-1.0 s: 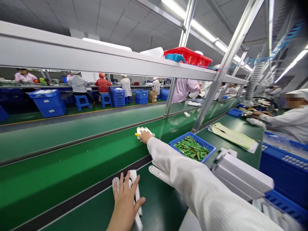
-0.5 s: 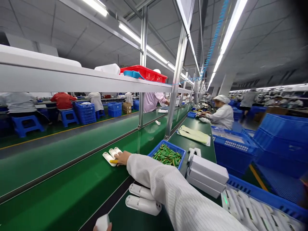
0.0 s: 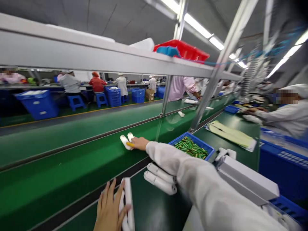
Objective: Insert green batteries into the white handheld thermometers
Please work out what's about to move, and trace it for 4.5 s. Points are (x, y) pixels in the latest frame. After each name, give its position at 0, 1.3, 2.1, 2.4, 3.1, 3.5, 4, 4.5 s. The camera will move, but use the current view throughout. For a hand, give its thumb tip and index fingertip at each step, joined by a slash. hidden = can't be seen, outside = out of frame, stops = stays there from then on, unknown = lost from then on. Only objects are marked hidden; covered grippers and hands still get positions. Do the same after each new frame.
white handheld thermometer: hidden (96, 216) outside outside outside (71, 229) (75, 230) (74, 226)
white handheld thermometer: (123, 212) outside stops
white handheld thermometer: (126, 142) (148, 187) stops
white handheld thermometer: (131, 138) (160, 182) stops
pair of green batteries: hidden hidden (181, 144) hidden outside outside hidden hidden
left hand: (124, 200)/(124, 183) (105, 209)/(96, 188) (50, 225)/(80, 186) outside/(51, 201) outside/(57, 207) outside/(69, 200) outside/(47, 222) outside/(71, 209)
right hand: (130, 149)/(126, 144) (178, 154)/(180, 151) (172, 143)/(173, 142) unknown

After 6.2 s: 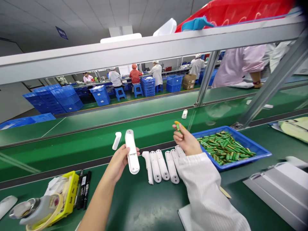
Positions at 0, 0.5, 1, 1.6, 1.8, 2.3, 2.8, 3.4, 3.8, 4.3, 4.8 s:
white handheld thermometer: (132, 151) (119, 155) (118, 156) (117, 154) (126, 155) (120, 151) (116, 157) (128, 147) (125, 140) (121, 143) (121, 143)
white handheld thermometer: (185, 114) (185, 114) (185, 114) (185, 114) (185, 114) (185, 114) (185, 114) (185, 114) (185, 114) (163, 117) (204, 110)
pair of green batteries: (178, 127) (134, 167) (130, 166) (127, 166) (132, 164) hidden hidden hidden hidden hidden hidden
pair of green batteries: hidden hidden hidden hidden hidden hidden hidden hidden hidden (198, 141) (201, 130)
left hand: (131, 147)/(135, 147) (112, 145)/(119, 144) (107, 150)/(118, 148) (108, 149)/(115, 142) (118, 151)/(122, 142) (109, 152)/(109, 140) (102, 166)/(115, 148) (130, 141)/(130, 140) (139, 135)/(139, 129) (149, 125)/(147, 124) (117, 129)/(122, 126)
right hand: (177, 124)/(177, 126) (126, 168)/(125, 165) (122, 167)/(128, 161) (130, 160)/(131, 162) (126, 164)/(130, 155) (127, 162)/(122, 153) (121, 165)/(118, 170) (204, 137)/(210, 140) (199, 144)/(201, 143) (198, 142)/(199, 140) (202, 128)/(201, 130)

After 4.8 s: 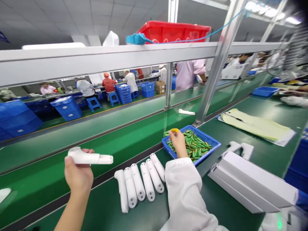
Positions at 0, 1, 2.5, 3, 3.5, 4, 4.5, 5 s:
white handheld thermometer: (122, 191) (122, 191) (122, 191) (122, 191) (122, 191) (122, 191) (122, 191) (102, 179)
white handheld thermometer: (90, 157) outside outside outside (7, 226) (75, 187) (88, 162) outside
pair of green batteries: (168, 133) (57, 225) (84, 211) hidden hidden hidden hidden hidden
left hand: (69, 155)/(78, 150) (11, 200)/(31, 191) unknown
right hand: (169, 131)/(169, 133) outside (62, 227)/(69, 212) unknown

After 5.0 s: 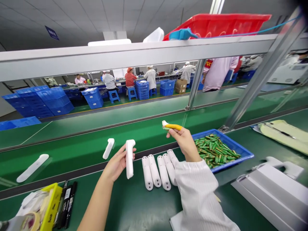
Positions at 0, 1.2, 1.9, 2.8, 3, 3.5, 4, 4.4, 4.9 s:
white handheld thermometer: (129, 158) (83, 168) (52, 182) (66, 176) (86, 168) (102, 165) (99, 159) (99, 166) (105, 149)
pair of green batteries: (167, 128) (137, 157) (130, 175) (105, 179) (107, 176) hidden hidden hidden hidden
left hand: (129, 151)/(130, 144) (91, 150)/(97, 144) (77, 152)/(83, 153) (85, 153)/(94, 165) (91, 151)/(97, 154) (101, 154)/(108, 147) (105, 154)/(107, 140) (96, 168)/(108, 152) (106, 146)/(105, 143)
right hand: (169, 129)/(167, 128) (134, 152)/(133, 153) (135, 175)/(134, 177) (99, 190)/(112, 184) (111, 174)/(116, 166) (115, 170)/(117, 165) (115, 167)/(116, 161) (113, 174)/(112, 173) (189, 142)/(193, 145)

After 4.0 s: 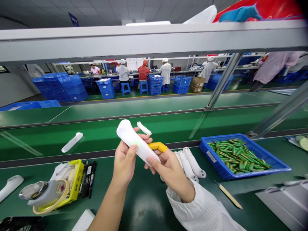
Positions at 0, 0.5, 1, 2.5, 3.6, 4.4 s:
white handheld thermometer: (138, 143) (140, 149) (123, 136) (59, 143) stops
white handheld thermometer: (144, 128) (144, 128) (144, 128) (129, 150) (126, 151) (127, 148)
pair of green batteries: hidden hidden hidden hidden (136, 162) (145, 159)
left hand: (138, 140)/(137, 127) (133, 151)/(138, 138) (123, 134)/(121, 131) (125, 138)/(132, 136) (118, 141)/(130, 141) (122, 139)/(132, 140)
right hand: (147, 154)/(144, 148) (147, 160)/(140, 158) (210, 143)/(213, 147) unknown

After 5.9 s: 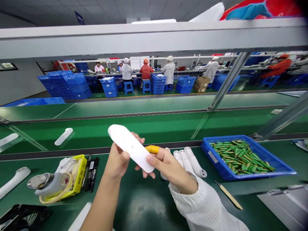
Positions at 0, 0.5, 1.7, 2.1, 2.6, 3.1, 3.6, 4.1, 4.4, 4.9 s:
white handheld thermometer: (164, 169) (164, 169) (143, 155) (127, 155) (127, 154) (125, 154) (132, 154) (117, 153) (137, 138) (133, 145)
white handheld thermometer: (131, 148) (139, 141) hidden hidden (98, 134) stops
pair of green batteries: hidden hidden (202, 126) (148, 168) (148, 168) (143, 167) (148, 164) hidden hidden hidden
left hand: (129, 153)/(137, 139) (140, 136)/(140, 138) (140, 133)/(141, 128) (116, 134)/(124, 132) (119, 134)/(125, 132) (116, 135)/(124, 133) (122, 137)/(128, 135) (104, 141)/(109, 137) (125, 133)/(132, 123) (123, 147)/(135, 135)
right hand: (144, 157)/(135, 159) (217, 147)/(221, 148) (209, 122)/(208, 122) (145, 169)/(146, 171) (145, 166)/(147, 168) (133, 173)/(140, 169) (151, 150)/(155, 153) (131, 173)/(127, 157) (147, 150)/(141, 147) (144, 153)/(139, 162)

